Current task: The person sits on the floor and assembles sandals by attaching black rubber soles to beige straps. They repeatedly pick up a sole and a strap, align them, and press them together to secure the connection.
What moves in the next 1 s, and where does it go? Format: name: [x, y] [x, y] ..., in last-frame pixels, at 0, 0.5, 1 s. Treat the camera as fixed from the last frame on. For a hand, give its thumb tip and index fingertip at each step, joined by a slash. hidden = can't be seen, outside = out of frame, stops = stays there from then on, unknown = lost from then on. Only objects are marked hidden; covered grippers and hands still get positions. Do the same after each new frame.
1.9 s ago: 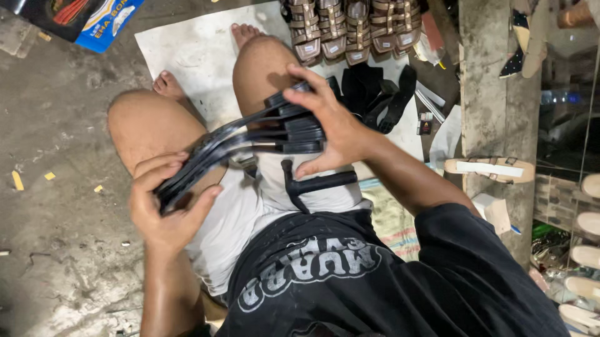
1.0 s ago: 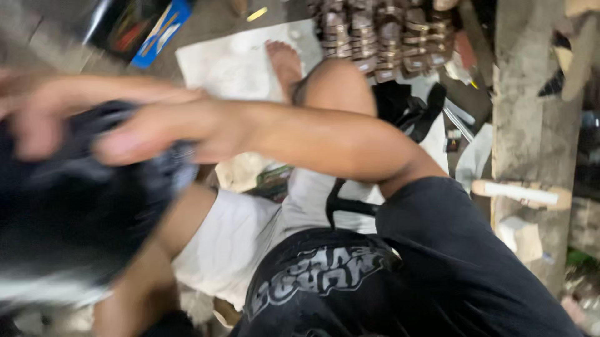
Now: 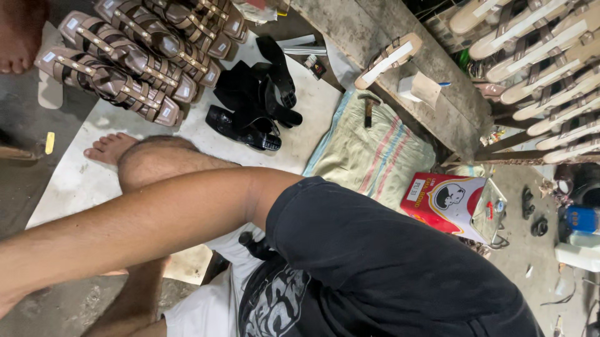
left hand: [128, 207]/[80, 234] [137, 194]/[63, 218] [141, 206]/[59, 216]
right hand: [98, 165]/[95, 151] [119, 179]/[117, 163] [114, 174]/[111, 161]

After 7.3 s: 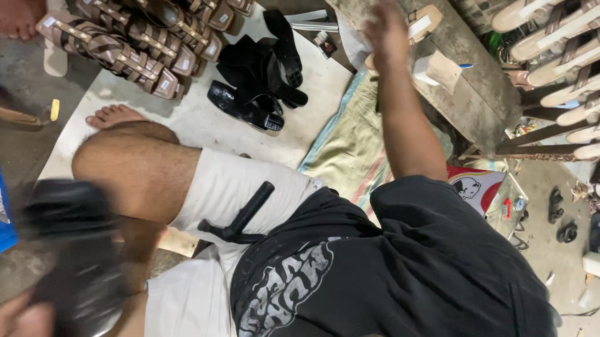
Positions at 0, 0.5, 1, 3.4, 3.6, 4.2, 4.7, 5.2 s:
single black rubber sole: [77, 262] [170, 183] [125, 237] [146, 225] [123, 213] stops
beige strapped sandal upper: hidden outside [191, 190] hidden hidden outside [119, 331] [115, 318]
left hand: [81, 263]/[80, 249] [121, 222]/[83, 211] [149, 256]/[201, 175] [94, 223]/[43, 217] outside outside outside outside
right hand: outside outside [141, 97]/[126, 87] unknown

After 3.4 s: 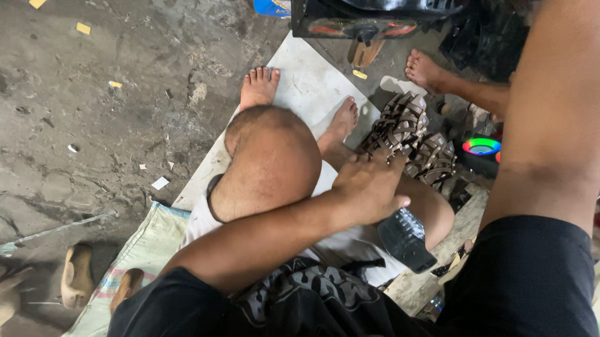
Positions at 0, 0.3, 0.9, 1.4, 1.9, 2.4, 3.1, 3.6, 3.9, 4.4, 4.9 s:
single black rubber sole: [403, 239] [420, 229] [420, 229] [420, 229] [420, 229] [409, 220] [459, 257] [371, 276] [368, 261] [373, 261] [366, 262]
beige strapped sandal upper: hidden hidden [389, 260] [377, 262] [386, 257] [391, 254] [374, 255] [365, 231] [369, 242] [357, 243] [364, 235]
left hand: [405, 200]/[400, 153] [423, 136]/[404, 69] [378, 277]/[395, 269] [372, 279]/[390, 268] [369, 279]/[387, 272] [362, 291]/[374, 287] [358, 231]/[359, 201] [363, 221]/[372, 191] [355, 239]/[383, 214] [357, 246]/[386, 219] [381, 271]/[388, 226]

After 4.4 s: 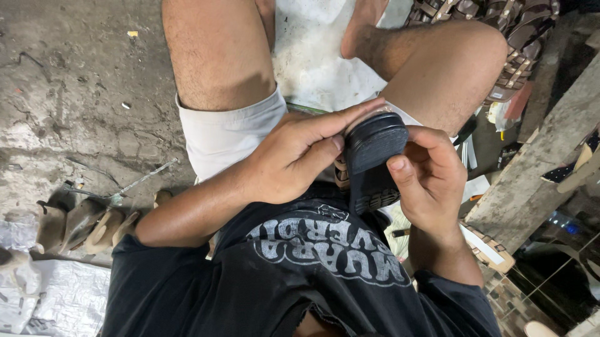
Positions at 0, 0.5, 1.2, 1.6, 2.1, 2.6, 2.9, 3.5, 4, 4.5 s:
single black rubber sole: [377, 161] [370, 163] [361, 154] [410, 134] [387, 137] [401, 133] [395, 140] [388, 148] [377, 137] [383, 142]
beige strapped sandal upper: [347, 140] [354, 129] [377, 132] [399, 106] [380, 109] [386, 104] [397, 96] [371, 123] [386, 100] [388, 108]
left hand: [339, 142]/[373, 99] [369, 167]/[377, 109] [352, 127]/[351, 87] [326, 171]/[323, 115] [368, 161]/[341, 128] [374, 150]/[349, 125] [386, 126]/[370, 76] [385, 151]/[395, 100] [373, 115]/[378, 87] [383, 115]/[383, 102]
right hand: [394, 160]/[402, 133] [386, 165]/[401, 131] [381, 181]/[397, 138] [447, 141]/[465, 115] [419, 123]/[435, 100] [417, 119]/[443, 97] [419, 122]/[457, 102] [418, 130]/[425, 126] [412, 128]/[425, 113] [412, 124]/[411, 111]

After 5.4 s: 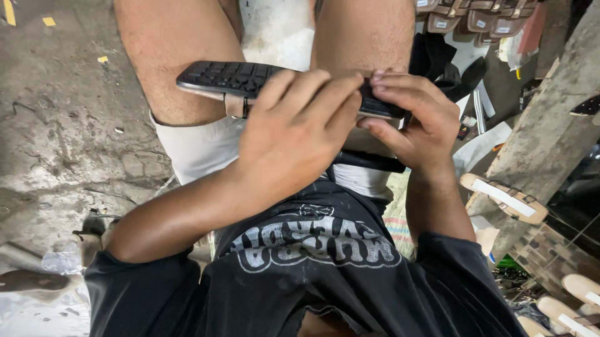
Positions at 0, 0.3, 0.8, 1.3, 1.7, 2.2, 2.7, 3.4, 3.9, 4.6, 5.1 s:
single black rubber sole: [281, 84] [288, 85] [310, 89] [335, 83] [436, 135] [368, 132] [346, 104] [344, 127] [343, 112] hidden hidden
beige strapped sandal upper: [246, 103] [251, 100] [248, 87] [334, 96] [402, 195] [336, 199] [327, 153] [330, 165] [342, 142] [296, 70] [289, 94]
left hand: [349, 123]/[347, 96] [353, 115]/[350, 105] [356, 114]/[340, 103] [369, 113]/[371, 80] [423, 219]/[431, 172] [337, 201]/[323, 155] [319, 172]/[304, 132] [311, 184]/[305, 147] [318, 129]/[325, 108] [262, 98]/[277, 56] [283, 102]/[288, 81]
right hand: [360, 122]/[378, 89] [361, 115]/[375, 90] [389, 126]/[384, 93] [408, 117]/[406, 85] [442, 255]/[473, 197] [354, 226]/[353, 171] [332, 147]/[342, 126] [340, 172]/[344, 145] [341, 126]/[350, 113] [334, 124]/[332, 103] [332, 119]/[325, 121]

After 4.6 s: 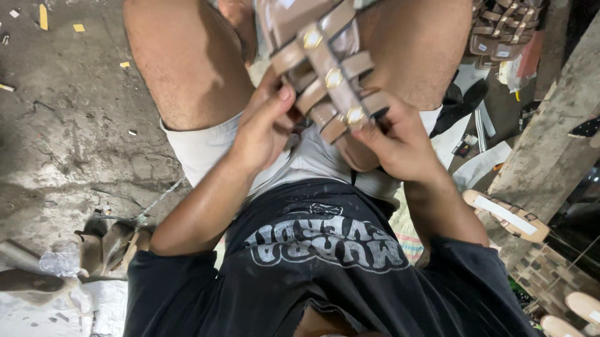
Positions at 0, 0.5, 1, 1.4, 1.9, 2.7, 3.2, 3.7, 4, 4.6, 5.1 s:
single black rubber sole: hidden hidden hidden hidden hidden hidden [345, 109] [320, 145] [325, 151] stops
beige strapped sandal upper: [323, 75] [312, 98] [307, 106] [301, 74] [303, 70] [305, 76] [298, 87] [304, 139] [312, 143] [314, 144] [313, 148]
black hammer: [366, 165] [366, 165] [366, 165] [366, 165] [366, 165] [366, 165] [366, 165] [362, 159] [400, 182] [371, 192] [366, 193]
left hand: [293, 96]/[304, 61] [306, 105]/[313, 84] [289, 66]/[300, 38] [241, 47]/[251, 35] [247, 50]/[255, 25] [251, 51]/[261, 27] [251, 78]/[217, 7] [318, 176]/[286, 81] [316, 183]/[293, 83] [312, 186]/[304, 92] [314, 190]/[307, 99]
right hand: [354, 128]/[353, 109] [350, 125]/[342, 127] [354, 133]/[344, 126] [354, 139]/[359, 110] [338, 126]/[349, 103] [345, 127]/[345, 104] [362, 162]/[382, 124] [369, 174]/[362, 151] [388, 188]/[403, 140] [350, 197]/[354, 185] [337, 197]/[340, 185]

